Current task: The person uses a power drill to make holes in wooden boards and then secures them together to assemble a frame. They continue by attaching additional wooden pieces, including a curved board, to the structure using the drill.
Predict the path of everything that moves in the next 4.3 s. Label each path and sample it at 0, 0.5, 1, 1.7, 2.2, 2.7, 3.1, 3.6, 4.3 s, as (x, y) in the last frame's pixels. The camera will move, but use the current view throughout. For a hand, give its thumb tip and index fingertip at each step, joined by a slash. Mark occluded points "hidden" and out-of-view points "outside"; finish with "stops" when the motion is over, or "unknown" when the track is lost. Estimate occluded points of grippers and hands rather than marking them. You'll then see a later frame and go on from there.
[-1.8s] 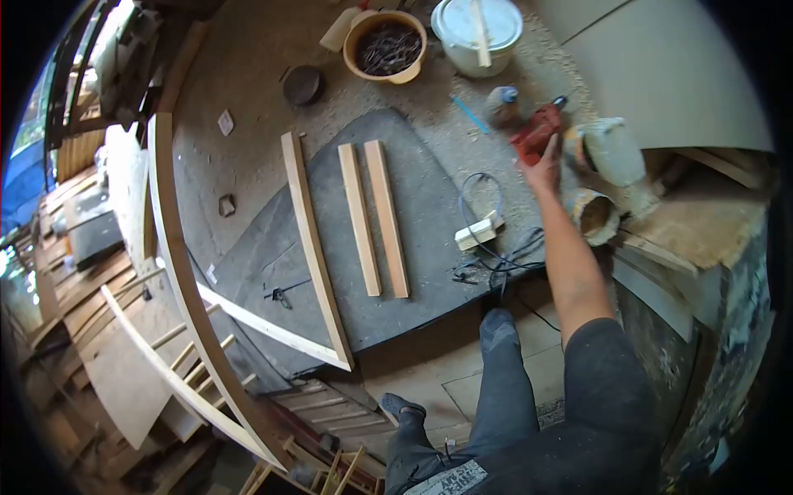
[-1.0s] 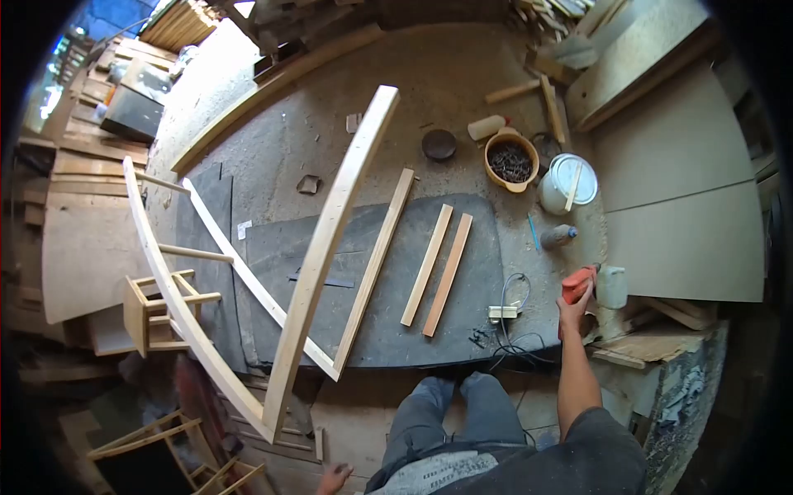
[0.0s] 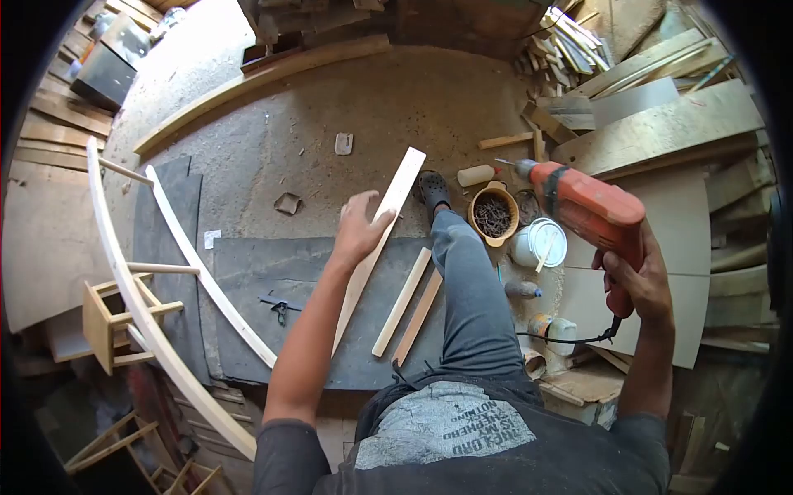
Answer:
orange corded power drill: (592, 210) (474, 115) (469, 114) (463, 111) (461, 100) (455, 97) (453, 94) (450, 94) (440, 102)
left hand: (392, 213)/(371, 194) (413, 168)/(401, 184) (415, 167)/(404, 187) (414, 167)/(404, 185) (415, 165)/(405, 186) (410, 164)/(405, 189) (421, 186)/(406, 186) stops
right hand: (606, 254)/(614, 199) (490, 115)/(497, 100) (484, 114)/(491, 99) (478, 111)/(484, 97) (468, 111)/(476, 83) (460, 104)/(469, 82) (462, 110)/(460, 81) (457, 106)/(459, 81) (446, 119)/(446, 94)

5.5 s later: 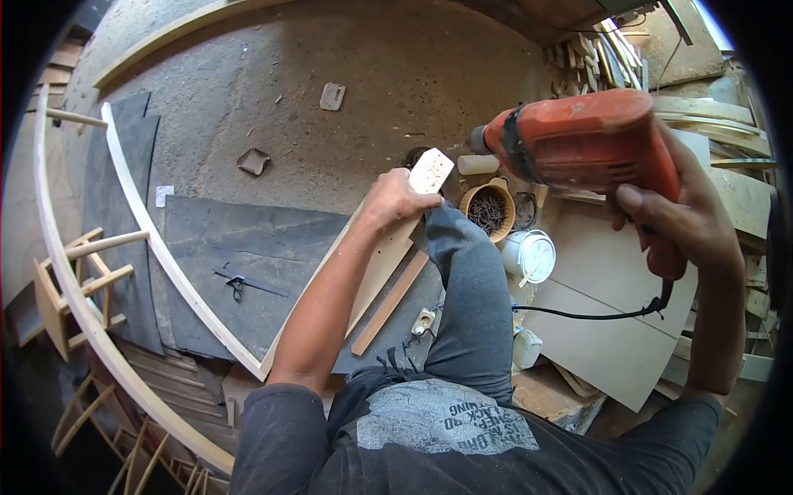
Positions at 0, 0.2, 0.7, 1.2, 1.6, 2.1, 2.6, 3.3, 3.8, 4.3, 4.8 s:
orange corded power drill: (580, 142) (560, 149) (552, 147) (545, 138) (538, 141) (513, 145) (548, 143) (451, 142) (402, 184) (396, 191) (393, 192)
left hand: (438, 204)/(413, 192) (436, 208)/(408, 194) (437, 208)/(412, 195) (436, 208)/(412, 196) (434, 207)/(411, 197) (434, 205)/(414, 193) (440, 205)/(415, 196) (357, 194)/(342, 198) (372, 214)/(359, 199) (378, 204)/(365, 207) (378, 203)/(365, 208)
right hand: (623, 188)/(619, 109) (595, 197)/(586, 122) (582, 191)/(576, 121) (566, 185)/(561, 124) (555, 187)/(550, 114) (528, 185)/(523, 126) (574, 201)/(561, 113) (458, 163)/(463, 131) (416, 205)/(408, 171) (411, 206)/(399, 176) (408, 206)/(396, 177)

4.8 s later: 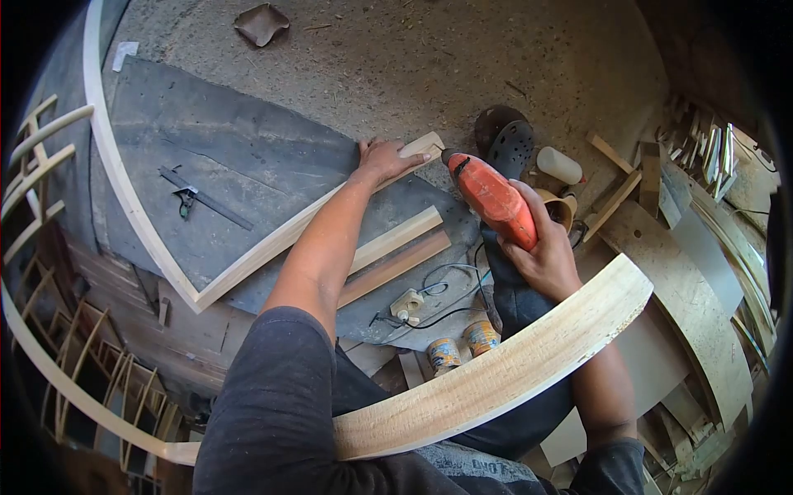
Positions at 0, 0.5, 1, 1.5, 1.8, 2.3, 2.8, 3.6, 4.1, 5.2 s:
orange corded power drill: (494, 200) (489, 194) (484, 188) (477, 188) (505, 210) (499, 207) (497, 205) (480, 190) (497, 208) (454, 369)
left hand: (429, 161)/(402, 152) (430, 162)/(403, 153) (432, 173)/(406, 153) (430, 175)/(407, 156) (428, 174)/(404, 155) (429, 174)/(405, 153) (429, 172)/(403, 154) (430, 177)/(405, 162) (427, 172)/(405, 153) (150, 458)/(151, 451)
right hand: (506, 238)/(515, 181) (500, 227)/(507, 171) (496, 223)/(500, 166) (493, 225)/(493, 164) (513, 251)/(527, 185) (507, 243)/(515, 188) (506, 238)/(511, 184) (498, 224)/(500, 171) (509, 247)/(515, 186) (470, 381)/(445, 363)

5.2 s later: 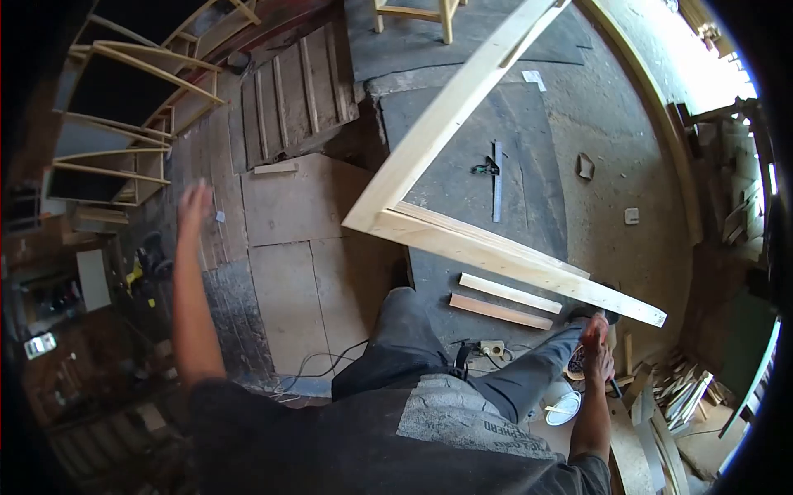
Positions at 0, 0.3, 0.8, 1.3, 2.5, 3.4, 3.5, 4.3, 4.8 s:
orange corded power drill: (597, 337) (597, 403) (586, 462) (441, 364) (393, 227) (390, 234) (390, 236) (395, 227) (397, 221)
left hand: (202, 184)/(206, 185) (224, 215)/(230, 217) (336, 247)/(331, 249) (264, 201)/(259, 206) (395, 206)/(393, 196) stops
right hand: (594, 352)/(600, 328) (578, 417)/(602, 409) (568, 466)/(592, 468) (422, 368)/(436, 368) (374, 223)/(403, 226) (374, 232)/(402, 232) (373, 233)/(401, 235) unknown

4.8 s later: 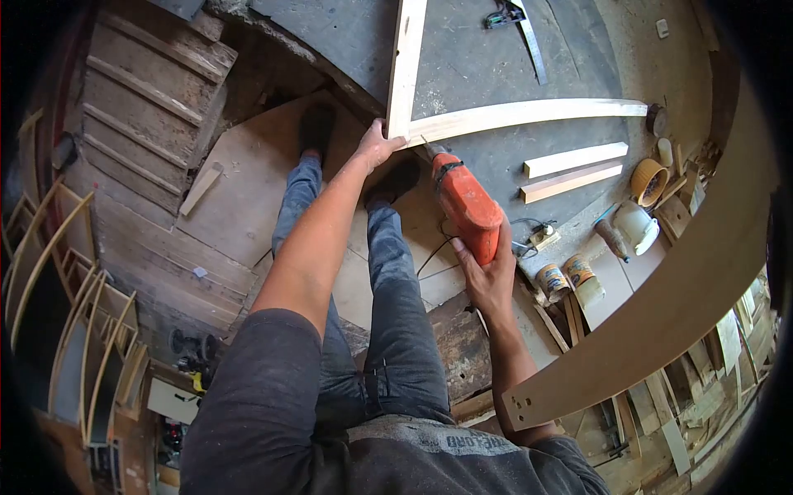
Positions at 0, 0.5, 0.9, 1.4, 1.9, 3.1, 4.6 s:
orange corded power drill: (470, 205) (457, 201) (459, 206) (462, 212) (513, 186) (521, 152) (521, 152)
short reddish wooden slat: (572, 181) (572, 181) (572, 181) (572, 181) (572, 181) (572, 199) (446, 273)
left hand: (409, 140)/(389, 125) (409, 139)/(390, 125) (407, 140)/(389, 126) (404, 145)/(388, 130) (307, 242)/(297, 225) (331, 252)/(311, 233) (316, 250)/(297, 232)

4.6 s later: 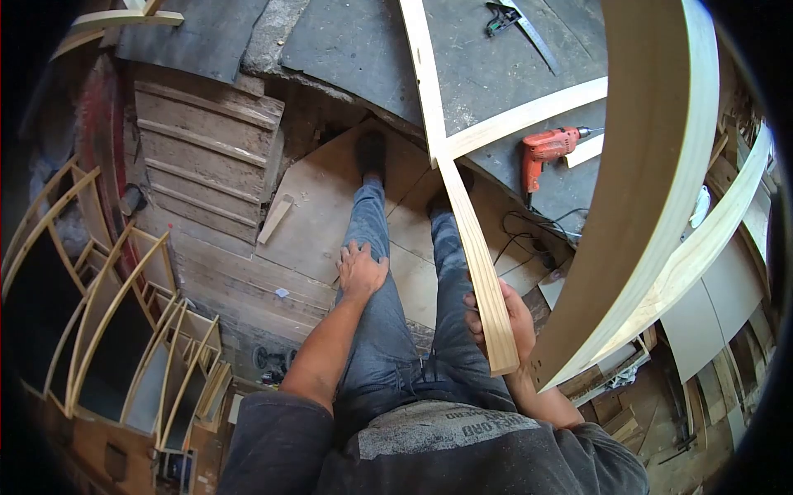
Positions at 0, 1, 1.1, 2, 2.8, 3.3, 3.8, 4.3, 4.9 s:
orange corded power drill: (549, 146) (549, 146) (549, 146) (549, 146) (549, 146) (549, 146) (553, 143) (521, 213) (485, 211)
short reddish wooden slat: (481, 266) (490, 251) (490, 252) (473, 274) (448, 248) (369, 79) (359, 59) (365, 69) (365, 69)
left hand: (383, 260)/(365, 247) (382, 262)/(365, 249) (382, 262)/(365, 249) (383, 265)/(367, 250) (387, 225)/(394, 220) (383, 93)/(356, 79) (368, 69)/(340, 57) (434, 170)/(417, 154) (440, 155)/(427, 149)
right hand: (502, 279)/(468, 276) (516, 250)/(482, 255) (514, 252)/(481, 256) (505, 251)/(477, 253) (453, 282)/(437, 250) (521, 167)/(538, 159) (526, 153)/(574, 148) (513, 264)/(550, 215) (473, 244)/(501, 202)

